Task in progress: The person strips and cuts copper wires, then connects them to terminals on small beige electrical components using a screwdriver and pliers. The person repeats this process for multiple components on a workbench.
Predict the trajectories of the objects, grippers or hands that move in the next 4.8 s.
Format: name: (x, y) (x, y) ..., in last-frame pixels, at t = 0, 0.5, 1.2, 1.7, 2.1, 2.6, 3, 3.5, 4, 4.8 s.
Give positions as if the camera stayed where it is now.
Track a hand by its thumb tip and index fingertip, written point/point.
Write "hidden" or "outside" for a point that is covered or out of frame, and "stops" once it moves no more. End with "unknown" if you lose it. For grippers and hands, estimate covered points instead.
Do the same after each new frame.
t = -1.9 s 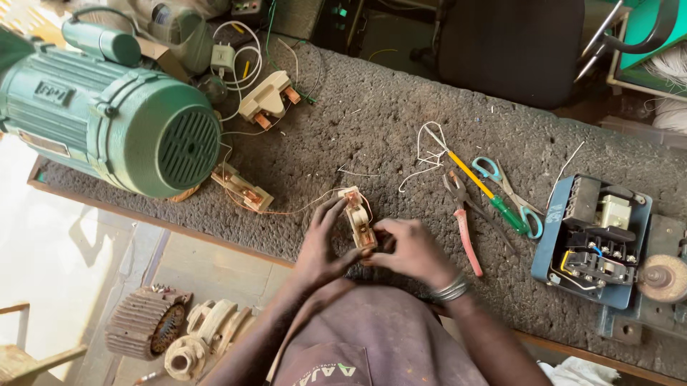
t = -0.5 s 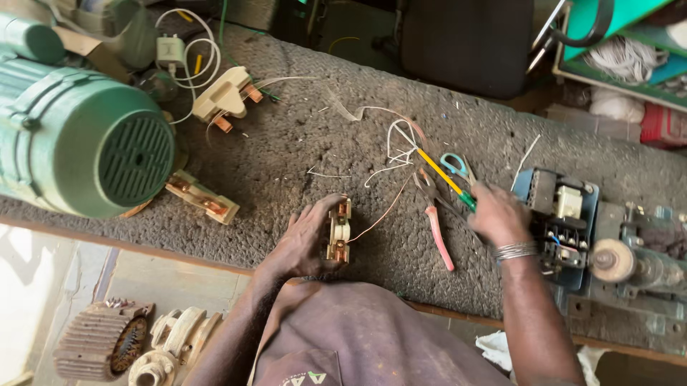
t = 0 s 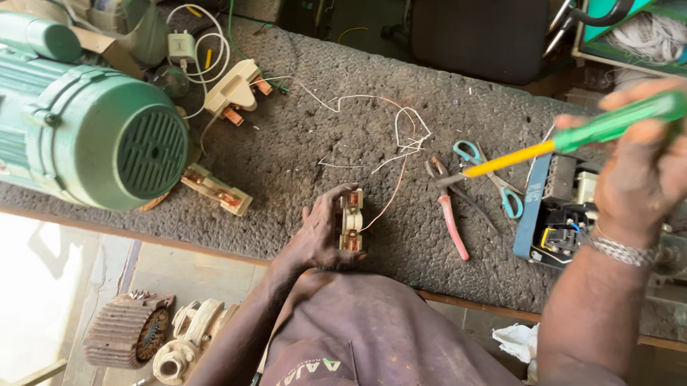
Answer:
green-handled screwdriver with yellow shaft: (553, 146) (386, 115) (377, 111) (374, 108) (368, 104) (346, 110) (358, 104) (364, 106) (365, 105) (368, 100)
left hand: (361, 259)/(349, 185) (361, 258)/(365, 187) stops
right hand: (636, 120)/(630, 103) (426, 41)/(428, 42) (394, 43)/(401, 40) (385, 39)/(392, 36) (358, 108)/(367, 87) (345, 129)/(346, 116) (356, 120)/(356, 105) (363, 120)/(359, 107) (369, 114)/(359, 110) (376, 97)/(358, 101)

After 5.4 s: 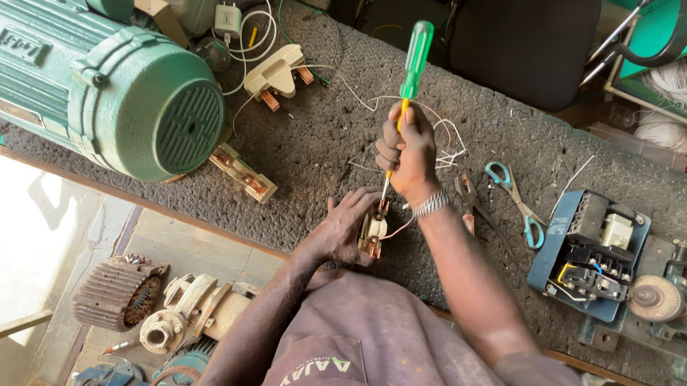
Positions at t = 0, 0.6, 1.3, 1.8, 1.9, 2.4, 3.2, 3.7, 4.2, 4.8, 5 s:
beige ceramic fuse carrier with copper terminals: (374, 229) (375, 228) (376, 231) (375, 232) (376, 240) (378, 244) (370, 241) stops
green-handled screwdriver with yellow shaft: (405, 109) (417, 111) (413, 113) (422, 119) (418, 125) (413, 120) (411, 118) (409, 120) (403, 130) (535, 153) (515, 192)
left hand: (371, 260)/(384, 197) (371, 260)/(386, 197) (390, 206)/(386, 204) (395, 260)/(383, 195) (392, 275)/(381, 203) (381, 268)/(385, 206) (398, 191)/(407, 174) (402, 195)/(405, 188) (403, 205)/(391, 184) (373, 225)/(383, 214) (373, 219)/(376, 213)
right hand: (412, 102)/(390, 114) (423, 103)/(403, 105) (413, 111)/(405, 96) (447, 38)/(434, 38) (446, 46)/(434, 50) (457, 24)/(435, 52) (435, 57)/(423, 27) (407, 106)/(404, 61) (386, 155)/(378, 125) (515, 163)/(504, 145) (492, 202)/(484, 183)

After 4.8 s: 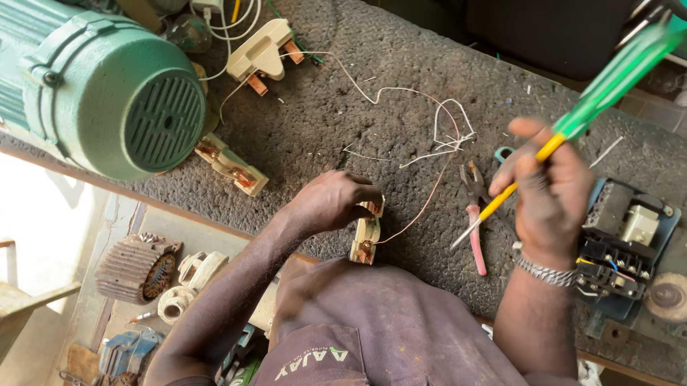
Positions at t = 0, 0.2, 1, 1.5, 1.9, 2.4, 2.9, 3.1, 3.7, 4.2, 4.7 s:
green-handled screwdriver with yellow shaft: (547, 149) (522, 187) (492, 180) (486, 198) stops
long thin wire with stripped copper end: (406, 89) (406, 89) (406, 89) (412, 94) (413, 115) (403, 117) (404, 121) (405, 120) (406, 120) (406, 120) (410, 127)
left hand: (374, 214)/(384, 202) (373, 207)/(377, 200) (359, 197)/(362, 191) (383, 242)/(362, 177) (384, 245)/(380, 182) (384, 231)/(376, 188) (373, 213)/(377, 185) (374, 217)/(375, 182) (376, 243)/(366, 185) (371, 235)/(368, 185) (378, 238)/(374, 184)
right hand: (526, 155)/(516, 132) (500, 193)/(492, 171) (476, 173)/(486, 166) (394, 242)/(398, 226) (385, 182)/(394, 188) (380, 186)/(387, 184) (383, 187)/(392, 181) (381, 183)/(389, 179) (382, 183)/(394, 181) (382, 185)/(396, 184) (387, 185)/(397, 186)

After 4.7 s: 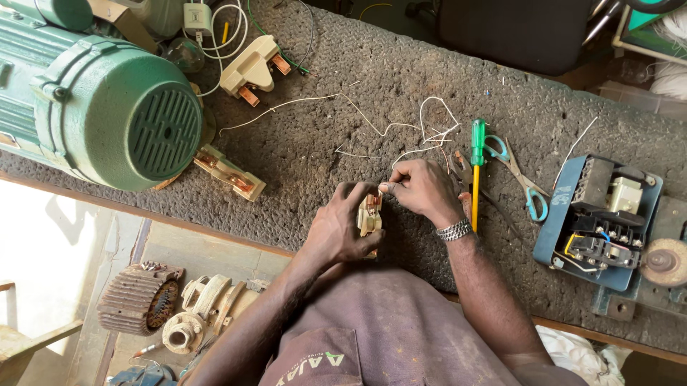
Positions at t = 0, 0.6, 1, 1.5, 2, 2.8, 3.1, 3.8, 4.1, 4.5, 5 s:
long thin wire with stripped copper end: (396, 124) (395, 130) (396, 148) (391, 155) (389, 134) (384, 127) (384, 132) (383, 129) (383, 130) (385, 127) (392, 162)
left hand: (377, 237)/(369, 185) (378, 236)/(369, 199) (378, 234)/(370, 199) (383, 232)/(379, 176) (393, 232)/(373, 184) (388, 236)/(389, 203) (389, 233)/(393, 204) (380, 234)/(384, 203) (370, 232)/(377, 210) (372, 232)/(374, 210) (377, 238)/(371, 193)
right hand: (380, 184)/(390, 184) (384, 196)/(385, 188) (389, 219)/(385, 206) (389, 215)/(387, 212) (389, 194)/(393, 189) (391, 192)/(387, 191) (399, 194)/(399, 191) (387, 185)/(388, 183) (383, 186)/(384, 185) (379, 181)/(381, 179) (397, 213)/(393, 212)

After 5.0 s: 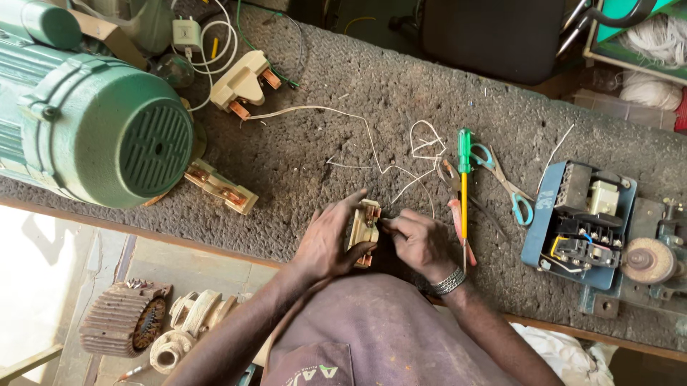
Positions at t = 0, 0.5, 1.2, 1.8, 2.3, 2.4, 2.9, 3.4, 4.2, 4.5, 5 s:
beige ceramic fuse carrier with copper terminals: (364, 233) (354, 235) (354, 241) (335, 228) (334, 201) (331, 206) (341, 202) (330, 168) (362, 195) (368, 195) (375, 202)
pink-handled pliers: (455, 200) (455, 200) (455, 200) (462, 206) (457, 217) (459, 222) (432, 248) (399, 231) (389, 211) (391, 209) (393, 205)
long thin wire with stripped copper end: (382, 172) (375, 173) (378, 175) (369, 166) (376, 136) (368, 142) (370, 149) (376, 127) (391, 128) (397, 129) (391, 129)
left hand: (370, 247)/(363, 203) (357, 248)/(372, 204) (346, 266)/(366, 204) (338, 264)/(339, 183) (342, 239)/(331, 155) (339, 230)/(327, 159) (332, 186)/(343, 153) (324, 161)/(330, 108) (350, 186)/(349, 149) (358, 188)/(355, 152) (371, 192)/(364, 160)
right hand: (388, 221)/(385, 221) (407, 230)/(407, 223) (430, 244)/(443, 234) (457, 230)/(474, 225) (445, 246)/(450, 243) (450, 250)/(444, 236) (433, 270)/(419, 260) (391, 255)/(395, 243) (369, 237)/(367, 218) (376, 223)/(374, 212) (374, 219)/(378, 188)

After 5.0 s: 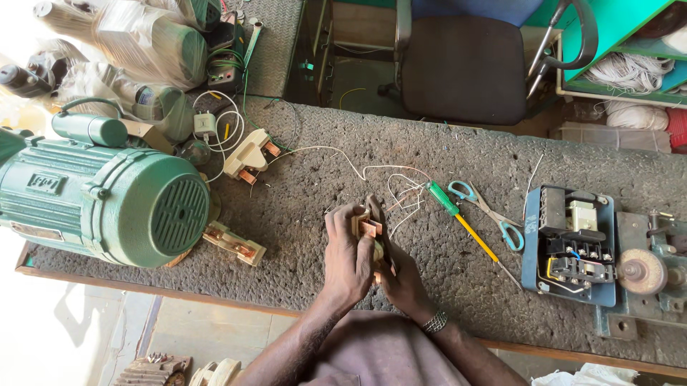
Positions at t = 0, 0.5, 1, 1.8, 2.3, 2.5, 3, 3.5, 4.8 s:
beige ceramic fuse carrier with copper terminals: (370, 242) (356, 240) (356, 242) (353, 253) (338, 251) (350, 260) (367, 272) (368, 263) (360, 293)
pink-handled pliers: (383, 241) (381, 245) (378, 247) (384, 243) (412, 257) (426, 266) stops
left hand: (366, 234)/(356, 206) (348, 230)/(347, 209) (348, 230)/(340, 209) (349, 243)/(353, 221) (335, 240)/(340, 217) (348, 245)/(355, 222) (363, 257)/(372, 233) (361, 258)/(368, 228) (360, 262)/(379, 239)
right hand: (374, 260)/(375, 231) (381, 265)/(371, 258) (374, 265)/(371, 257) (389, 262)/(400, 248) (413, 283)/(424, 258) (392, 266)/(399, 239) (380, 258)/(379, 242) (382, 279)/(368, 248) (380, 276)/(375, 266)

